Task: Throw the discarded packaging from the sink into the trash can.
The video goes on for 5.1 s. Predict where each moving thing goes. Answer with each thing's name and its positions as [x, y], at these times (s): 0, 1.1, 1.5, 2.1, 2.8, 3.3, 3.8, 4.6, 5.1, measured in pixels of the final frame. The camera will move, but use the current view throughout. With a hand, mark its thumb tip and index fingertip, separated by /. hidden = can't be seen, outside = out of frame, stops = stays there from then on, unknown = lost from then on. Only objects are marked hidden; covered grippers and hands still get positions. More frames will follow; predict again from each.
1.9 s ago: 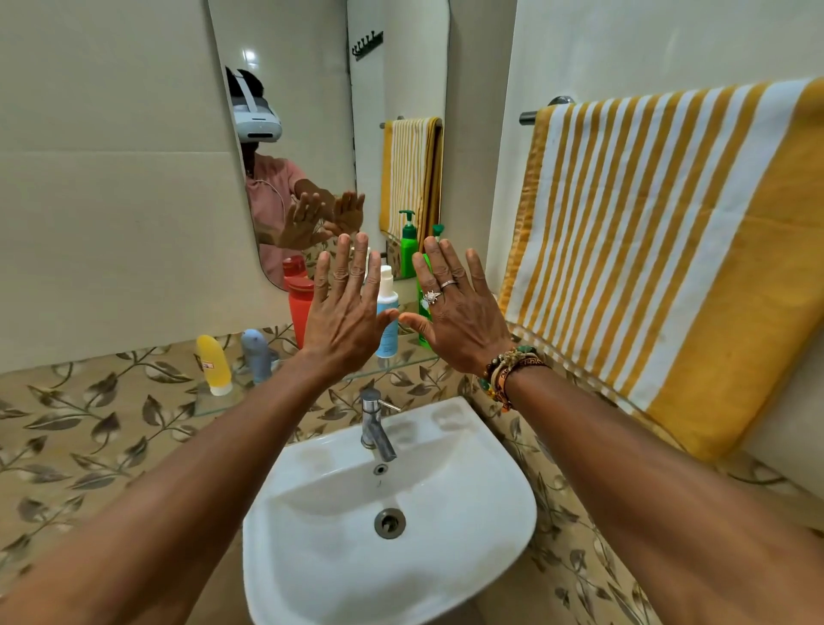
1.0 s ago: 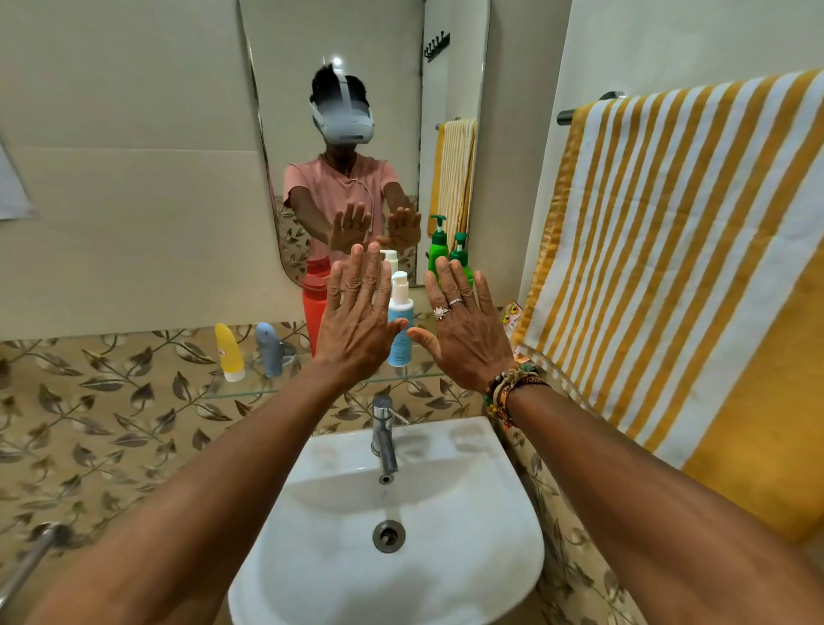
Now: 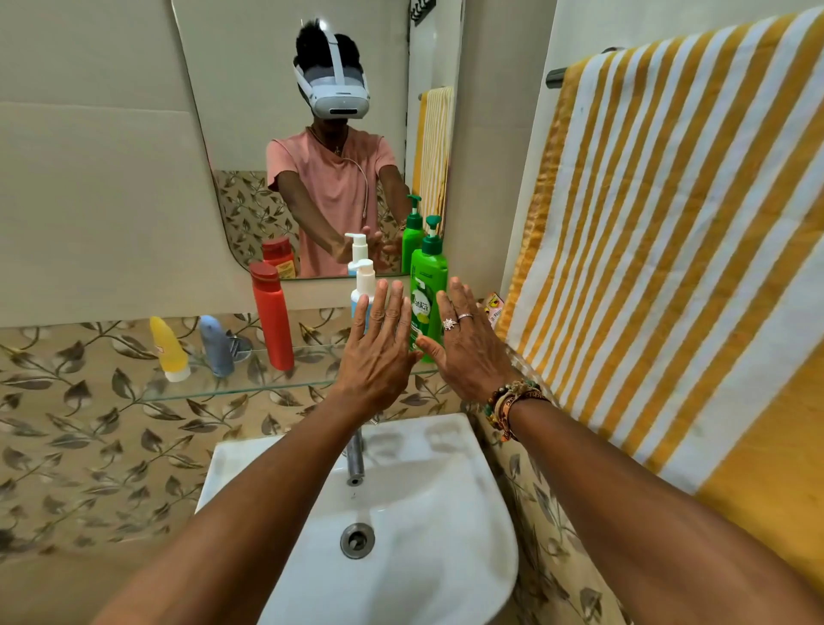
orange and clear plastic packaging: [492, 311] [481, 329] [483, 330] [482, 330] [476, 323] [488, 311] [479, 325] stops
left hand: [418, 351]/[403, 297] [475, 339]/[465, 347] [479, 341]/[470, 356] [476, 353]/[475, 357] [471, 348]/[467, 356] [477, 347]/[468, 349] [473, 335]/[468, 334] [471, 340]/[472, 343] [475, 343]/[482, 332]
right hand: [419, 334]/[444, 289] [503, 304]/[507, 301] [502, 310]/[507, 311] [499, 324]/[509, 316] [493, 320]/[507, 316] [510, 306]/[529, 301] [498, 337]/[503, 343] [481, 342]/[493, 338] [482, 342]/[483, 331]

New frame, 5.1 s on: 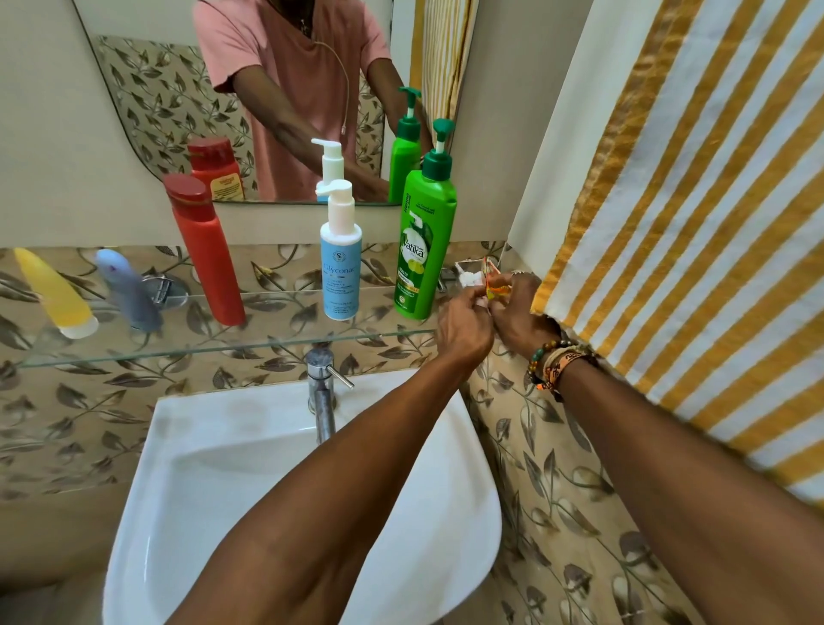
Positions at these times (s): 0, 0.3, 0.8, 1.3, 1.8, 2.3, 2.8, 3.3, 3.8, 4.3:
orange and clear plastic packaging: [485, 281] [490, 277] [507, 235] [485, 275] [479, 283] [475, 282] [473, 281] [481, 292] [476, 307] [466, 332]
left hand: [478, 300]/[486, 286] [481, 306]/[476, 291] [483, 307]/[464, 287] [478, 305]/[468, 300] [479, 306]/[477, 303] [474, 282]/[475, 283] [472, 297]/[470, 278] [468, 306]/[465, 288] [466, 312]/[472, 305] [466, 328]/[458, 336]

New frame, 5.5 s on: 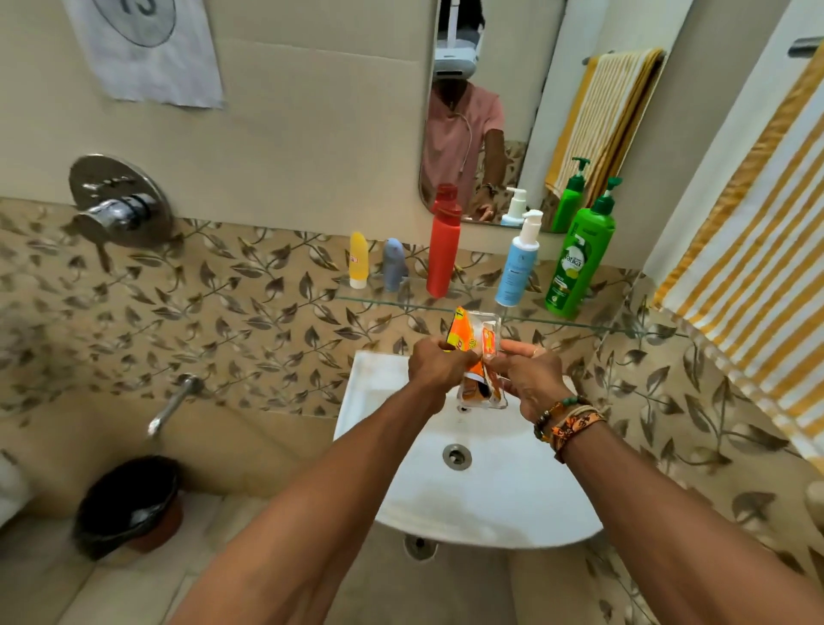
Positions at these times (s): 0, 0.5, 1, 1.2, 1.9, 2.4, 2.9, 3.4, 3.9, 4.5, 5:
orange and clear plastic packaging: [476, 354] [395, 384] [196, 405] [86, 416] outside outside outside [4, 402] [64, 442] [115, 493] [132, 503]
left hand: [480, 355]/[469, 351] [391, 386]/[391, 384] [192, 407]/[183, 406] [82, 422]/[71, 417] outside outside outside outside [57, 447]/[59, 443] [110, 499]/[111, 492] [122, 505]/[127, 506]
right hand: [483, 359]/[492, 345] [409, 391]/[419, 373] [215, 412]/[235, 384] [110, 426]/[128, 394] outside outside outside [17, 405]/[29, 392] [71, 442]/[84, 433] [119, 493]/[128, 485] [131, 506]/[141, 499]

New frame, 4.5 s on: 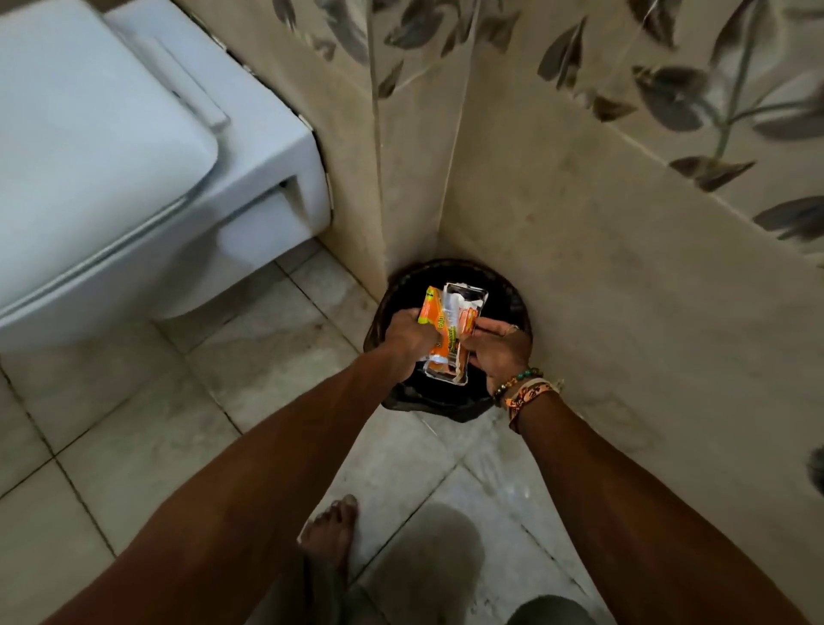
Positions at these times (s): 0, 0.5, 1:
left hand: [440, 337]/[445, 324] [432, 328]/[434, 331] [442, 322]/[430, 330]
right hand: [460, 341]/[470, 326] [444, 342]/[455, 332] [451, 335]/[452, 335]

